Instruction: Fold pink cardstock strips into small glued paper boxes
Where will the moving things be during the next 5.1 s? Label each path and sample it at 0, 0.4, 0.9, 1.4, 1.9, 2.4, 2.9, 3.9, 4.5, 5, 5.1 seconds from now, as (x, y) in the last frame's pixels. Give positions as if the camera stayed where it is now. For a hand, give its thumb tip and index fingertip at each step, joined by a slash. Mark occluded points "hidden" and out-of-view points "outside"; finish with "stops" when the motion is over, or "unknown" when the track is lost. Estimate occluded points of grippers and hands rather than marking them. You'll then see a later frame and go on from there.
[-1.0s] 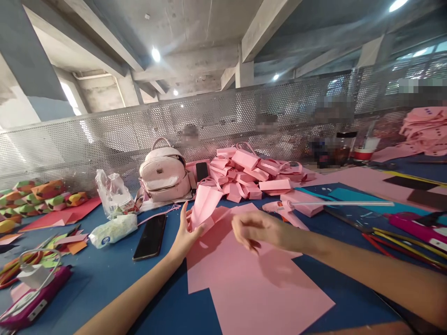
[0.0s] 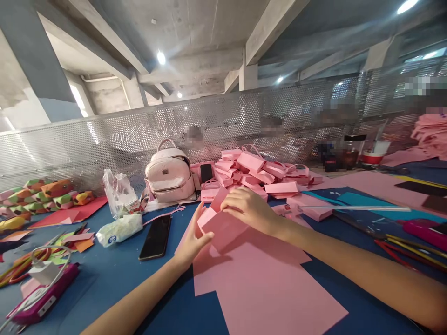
folded pink cardstock box piece: (221, 222) (221, 226) (222, 223) (220, 224) (218, 231) (218, 234) (216, 232) (211, 211) (219, 216) (210, 205) (210, 205)
right hand: (223, 209)/(222, 215) (226, 212)/(225, 218) (228, 204)/(226, 206) (224, 213)/(218, 209) (228, 209)/(223, 205) (230, 221)/(224, 218) (230, 219)/(223, 218) (227, 206)/(230, 205) (230, 207)/(233, 206) (231, 202)/(232, 196) (232, 204)/(233, 193)

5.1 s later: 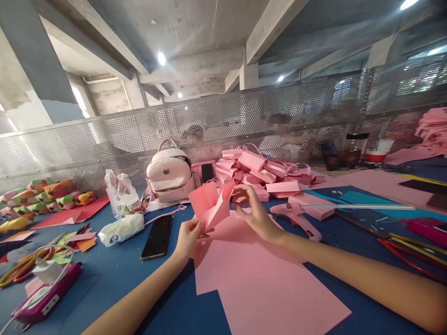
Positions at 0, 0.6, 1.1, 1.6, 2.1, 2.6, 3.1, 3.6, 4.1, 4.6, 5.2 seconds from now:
folded pink cardstock box piece: (212, 205) (218, 213) (229, 235) (230, 238) (228, 233) (231, 235) (228, 234) (227, 232) (229, 234) (226, 231) (224, 227)
left hand: (207, 218)/(208, 229) (205, 217)/(209, 227) (207, 222)/(211, 213) (212, 225)/(211, 206) (220, 236)/(212, 206) (218, 234)/(215, 209) (216, 233)/(222, 215) (216, 234)/(221, 215) (217, 233)/(221, 214) (218, 233)/(220, 214) (212, 228)/(220, 220)
right hand: (233, 203)/(234, 192) (232, 202)/(231, 211) (226, 237)/(217, 222) (221, 233)/(212, 223) (219, 226)/(215, 224) (224, 228)/(217, 221) (222, 224)/(228, 217) (221, 224)/(221, 226) (223, 223)/(221, 225) (223, 223)/(223, 222) (223, 232)/(216, 224)

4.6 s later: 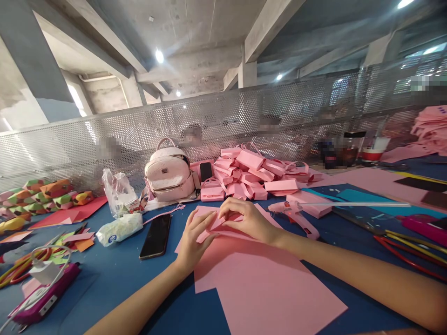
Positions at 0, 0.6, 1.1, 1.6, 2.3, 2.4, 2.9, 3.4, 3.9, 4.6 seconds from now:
folded pink cardstock box piece: (225, 230) (223, 226) (220, 224) (225, 235) (226, 221) (226, 221) (226, 228) (228, 233) (227, 232) (224, 215)
left hand: (216, 232)/(218, 213) (211, 227)/(219, 218) (218, 235)/(212, 208) (211, 234)/(225, 218) (210, 226)/(206, 203) (209, 225)/(204, 203) (211, 226)/(205, 204) (212, 228)/(207, 207) (210, 225)/(209, 209) (207, 222)/(203, 205)
right hand: (221, 222)/(222, 221) (221, 231)/(214, 222) (225, 217)/(221, 223) (224, 215)/(223, 219) (226, 201)/(228, 200) (225, 203)/(228, 200) (230, 230)/(218, 226) (231, 230)/(215, 215) (226, 226)/(216, 219) (225, 203)/(227, 208)

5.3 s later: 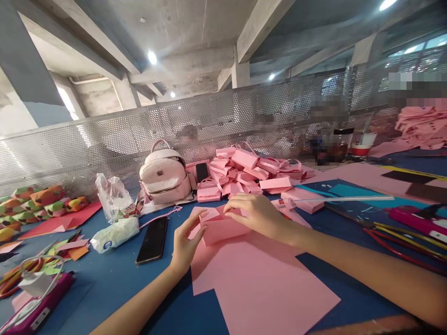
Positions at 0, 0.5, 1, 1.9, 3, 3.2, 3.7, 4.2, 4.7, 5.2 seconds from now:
folded pink cardstock box piece: (222, 226) (227, 223) (223, 219) (219, 216) (222, 216) (222, 216) (222, 216) (222, 214) stops
pink hot glue gun: (286, 207) (286, 207) (274, 211) (241, 219) (245, 231) (245, 230) (246, 231) (250, 227) (252, 224) (253, 221)
left hand: (206, 225)/(202, 208) (213, 231)/(211, 216) (208, 232)/(210, 216) stops
right hand: (228, 213)/(228, 216) (321, 225)/(330, 234) unknown

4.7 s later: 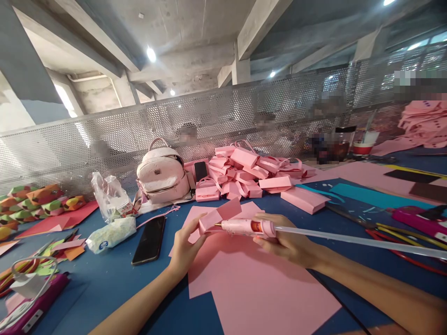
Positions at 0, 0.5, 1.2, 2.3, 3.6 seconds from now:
pink hot glue gun: (249, 227) (251, 224) (251, 219) (252, 213) (251, 214)
right hand: (254, 236)/(256, 237) (255, 231)/(262, 234) (256, 228)/(258, 230) (254, 221)/(265, 234) (253, 221)/(253, 231)

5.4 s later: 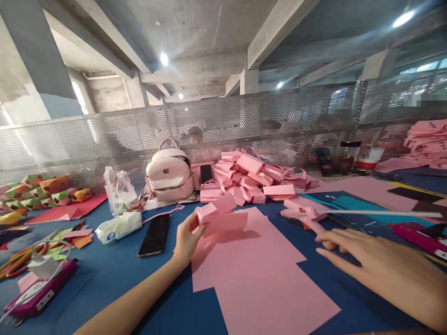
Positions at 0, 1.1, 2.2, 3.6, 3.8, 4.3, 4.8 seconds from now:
folded pink cardstock box piece: (220, 217) (227, 225) (227, 233) (224, 237) stops
left hand: (209, 223)/(204, 211) (214, 232)/(215, 220) (225, 252)/(216, 215) (224, 249)/(227, 226) (226, 252)/(227, 225) (226, 250)/(227, 224) (219, 243)/(226, 222)

